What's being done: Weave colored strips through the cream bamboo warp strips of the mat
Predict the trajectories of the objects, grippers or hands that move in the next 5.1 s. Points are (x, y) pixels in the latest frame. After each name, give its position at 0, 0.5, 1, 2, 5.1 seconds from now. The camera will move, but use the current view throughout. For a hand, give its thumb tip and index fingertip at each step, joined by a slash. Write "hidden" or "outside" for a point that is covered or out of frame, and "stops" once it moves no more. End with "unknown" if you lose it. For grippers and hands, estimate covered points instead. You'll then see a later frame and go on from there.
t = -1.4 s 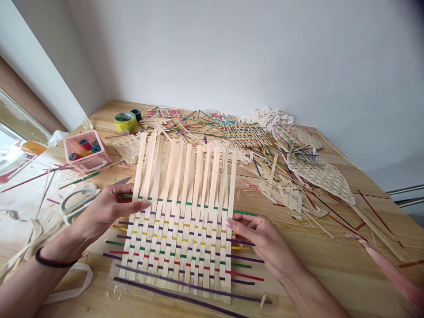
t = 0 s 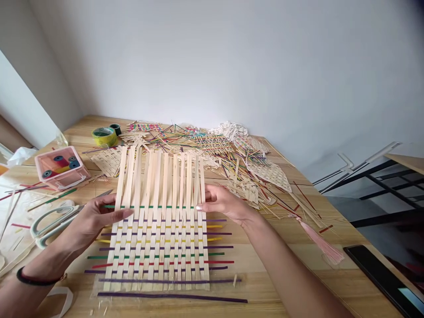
right hand: (195, 213)/(190, 197) (197, 218)/(193, 201) (197, 218)/(195, 203) (194, 219)/(199, 207) (196, 217)/(199, 219)

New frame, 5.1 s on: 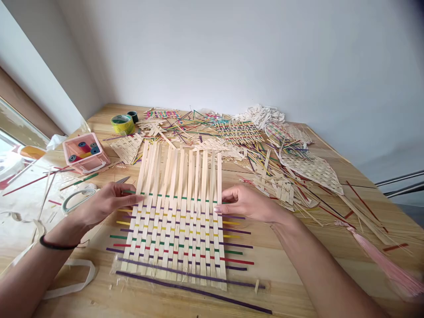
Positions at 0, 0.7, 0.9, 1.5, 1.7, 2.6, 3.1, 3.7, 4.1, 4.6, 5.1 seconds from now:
thin green bamboo strip: (182, 199) (179, 200) (178, 200) (180, 201) (181, 201) (181, 201) (180, 202) (173, 196) (174, 197) (173, 196) (169, 197)
left hand: (143, 198)/(133, 205) (157, 210)/(150, 195) (153, 214)/(149, 196) (154, 215)/(148, 199) (155, 213)/(147, 200) (159, 211)/(158, 196) (155, 209)/(157, 191) (137, 187)/(132, 176) (141, 202)/(143, 194) (146, 209)/(137, 207) (145, 212)/(138, 208)
right hand: (213, 211)/(216, 213) (203, 225)/(201, 203) (204, 225)/(202, 205) (206, 225)/(205, 209) (205, 226)/(205, 210) (206, 224)/(204, 209) (206, 210)/(205, 203) (166, 183)/(166, 184) (157, 175)/(158, 178) (154, 196)/(158, 202) (155, 195)/(164, 203)

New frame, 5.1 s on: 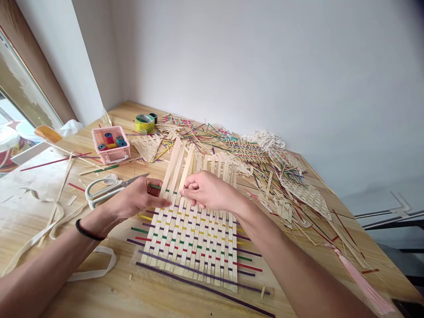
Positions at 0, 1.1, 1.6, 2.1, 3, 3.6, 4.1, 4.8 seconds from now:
woven cream bamboo mat: (195, 218) hidden hidden (196, 213) (196, 213) (193, 212) (191, 211) (195, 211)
thin green bamboo strip: (189, 198) hidden hidden (204, 205) (204, 206) (196, 204) (198, 203) (200, 202)
right hand: (181, 193)/(192, 201) (250, 208)/(240, 206) (277, 213)/(251, 218) (250, 229)/(244, 232) (248, 230)/(242, 231) (251, 230)/(247, 235) (257, 224)/(244, 220) (259, 214)/(243, 216)

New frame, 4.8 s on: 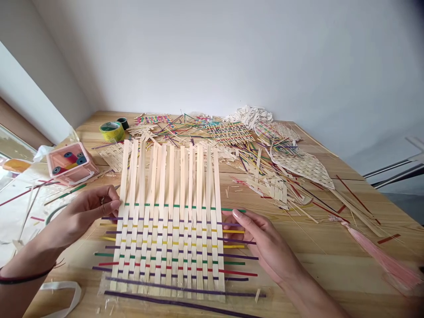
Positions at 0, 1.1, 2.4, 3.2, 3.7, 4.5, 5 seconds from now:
left hand: (117, 204)/(115, 210) (119, 203)/(117, 212) (120, 203)/(118, 211) (120, 202)/(121, 207) (125, 201)/(123, 209) (119, 200)/(122, 205) (120, 199)/(121, 207)
right hand: (232, 209)/(220, 212) (231, 211)/(221, 216) (221, 223)/(220, 234) (222, 223)/(223, 236) (223, 223)/(222, 236) (231, 207)/(230, 214) (235, 207)/(230, 208)

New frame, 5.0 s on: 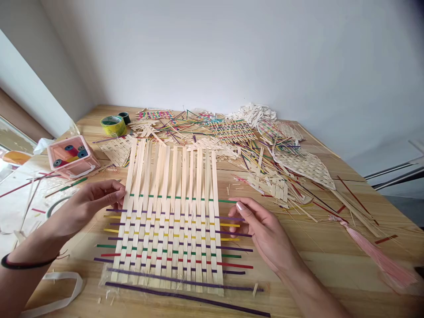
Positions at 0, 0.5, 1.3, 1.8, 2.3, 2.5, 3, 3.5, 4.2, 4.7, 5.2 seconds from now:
thin green bamboo strip: (174, 197) (175, 198) (174, 200) (174, 200) (173, 201) (172, 201) (172, 202) (172, 202) (173, 202) (173, 205) (173, 206)
left hand: (121, 194)/(122, 201) (121, 194)/(122, 200) (130, 197)/(131, 196) (146, 212)/(145, 198) (147, 214)/(141, 197) (148, 214)/(141, 198) (146, 213)/(139, 203) (151, 213)/(148, 201) (158, 216)/(157, 204) stops
right hand: (236, 204)/(231, 205) (235, 203)/(234, 214) (232, 206)/(232, 204) (215, 220)/(212, 202) (209, 224)/(204, 204) (206, 225)/(203, 206) (206, 225)/(207, 212) (203, 221)/(200, 208) (193, 224)/(188, 208) (194, 224)/(191, 214) (194, 225)/(191, 214)

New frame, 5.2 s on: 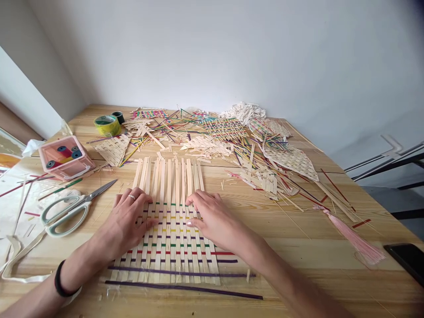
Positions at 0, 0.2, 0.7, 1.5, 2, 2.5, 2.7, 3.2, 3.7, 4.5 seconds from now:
left hand: (156, 216)/(153, 205) (155, 216)/(149, 201) (155, 215)/(148, 200) (147, 201)/(151, 202) (147, 200)/(151, 203) (140, 200)/(145, 207) (138, 198)/(142, 204) (145, 212)/(138, 202) (142, 216)/(137, 200) (140, 216)/(135, 205)

